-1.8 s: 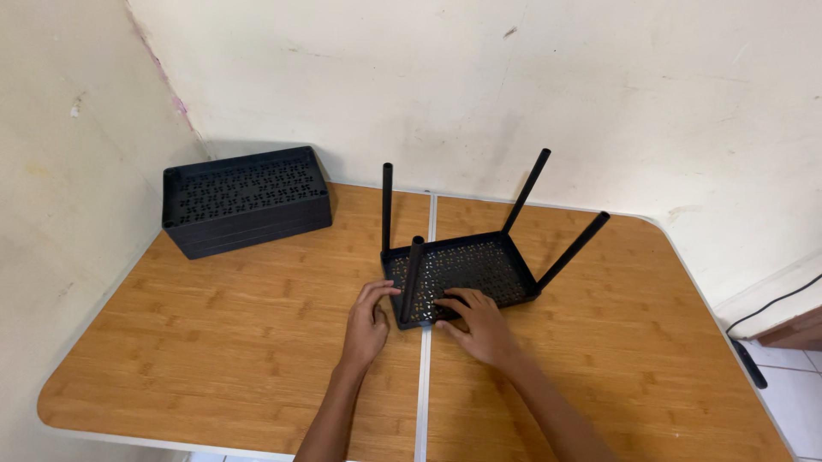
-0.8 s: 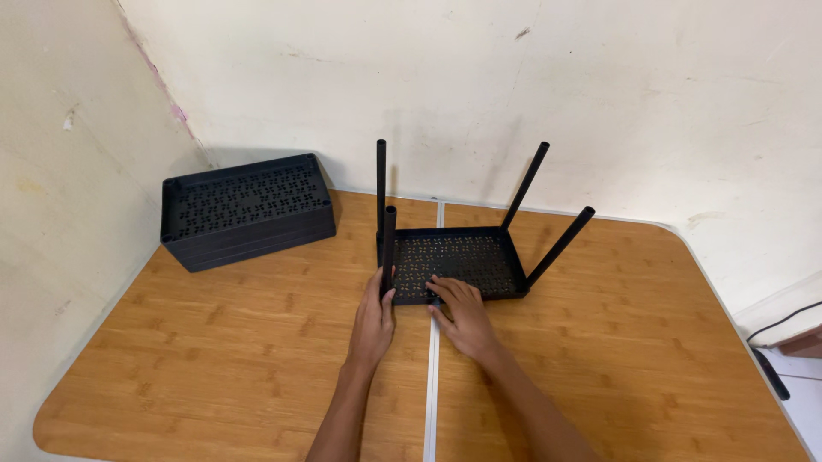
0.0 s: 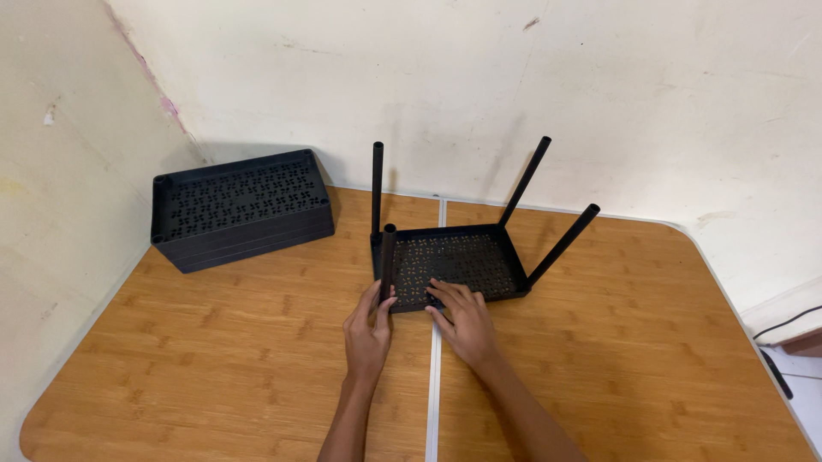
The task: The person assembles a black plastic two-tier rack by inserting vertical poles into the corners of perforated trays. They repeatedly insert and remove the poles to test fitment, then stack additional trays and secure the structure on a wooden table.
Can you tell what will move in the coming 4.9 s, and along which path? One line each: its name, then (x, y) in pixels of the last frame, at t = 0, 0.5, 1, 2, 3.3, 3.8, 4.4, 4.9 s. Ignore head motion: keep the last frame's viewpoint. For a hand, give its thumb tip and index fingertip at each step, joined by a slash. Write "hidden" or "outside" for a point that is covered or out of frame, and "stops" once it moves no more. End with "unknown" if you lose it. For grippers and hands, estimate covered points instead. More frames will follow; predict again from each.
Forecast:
right hand: (427, 310)/(431, 290) (426, 310)/(447, 282) (432, 310)/(447, 280) (446, 310)/(453, 288) (448, 311)/(447, 294) stops

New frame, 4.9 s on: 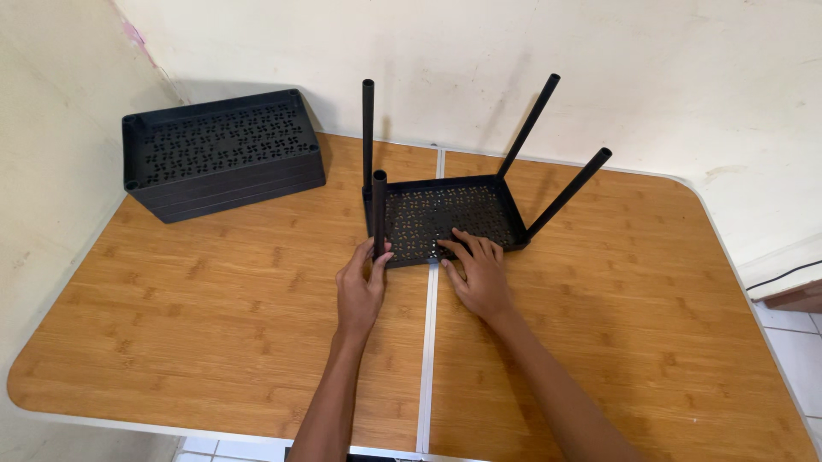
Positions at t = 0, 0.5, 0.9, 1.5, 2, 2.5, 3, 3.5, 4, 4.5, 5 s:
black perforated tray with upright poles: (443, 219) (445, 220) (426, 221) stops
black plastic pole: (379, 218) (372, 207) (335, 204) (343, 209) (343, 207) stops
left hand: (387, 254)/(383, 238) (375, 253)/(374, 230) (350, 248)/(347, 231) (363, 246)/(354, 234) (364, 240)/(355, 229) (357, 242)/(352, 222) (358, 243)/(355, 236) (360, 242)/(356, 231) (361, 245)/(354, 235) (366, 246)/(353, 237) (364, 243)/(359, 222)
right hand: (444, 261)/(443, 243) (453, 261)/(442, 248) (446, 263)/(443, 249) (449, 260)/(440, 250) (434, 262)/(432, 246) (426, 259)/(428, 247) stops

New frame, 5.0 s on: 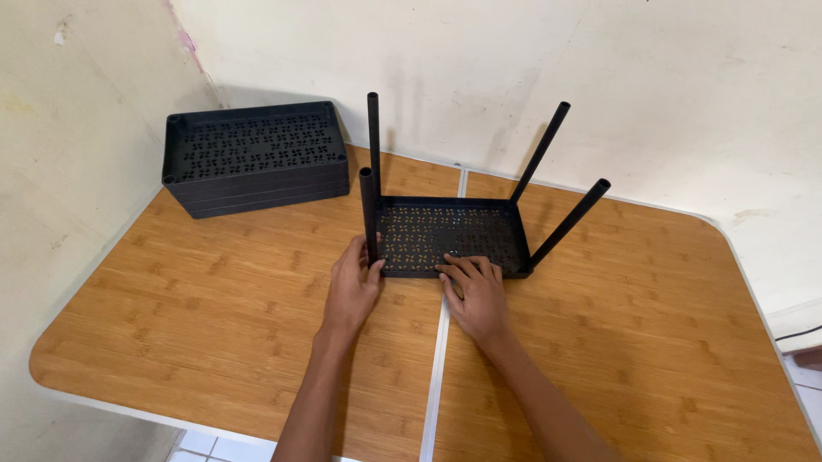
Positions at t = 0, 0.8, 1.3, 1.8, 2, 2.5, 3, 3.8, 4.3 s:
black plastic pole: (370, 218) (370, 220) (371, 219) (361, 216) (364, 215) (386, 206) (358, 272) (252, 207) (239, 135)
left hand: (384, 257)/(381, 236) (381, 258)/(378, 236) (383, 258)/(374, 242) (384, 260)/(374, 249) (384, 252)/(380, 243) (364, 246)/(365, 242) (328, 297)/(316, 301) (222, 222)/(223, 201) (207, 147)/(213, 130)
right hand: (443, 276)/(441, 268) (444, 276)/(442, 270) (445, 277)/(442, 269) (445, 277)/(442, 270) (446, 277)/(442, 269) (444, 277)/(444, 265) (412, 247)/(406, 236) (309, 209)/(310, 187) (275, 166)/(278, 123)

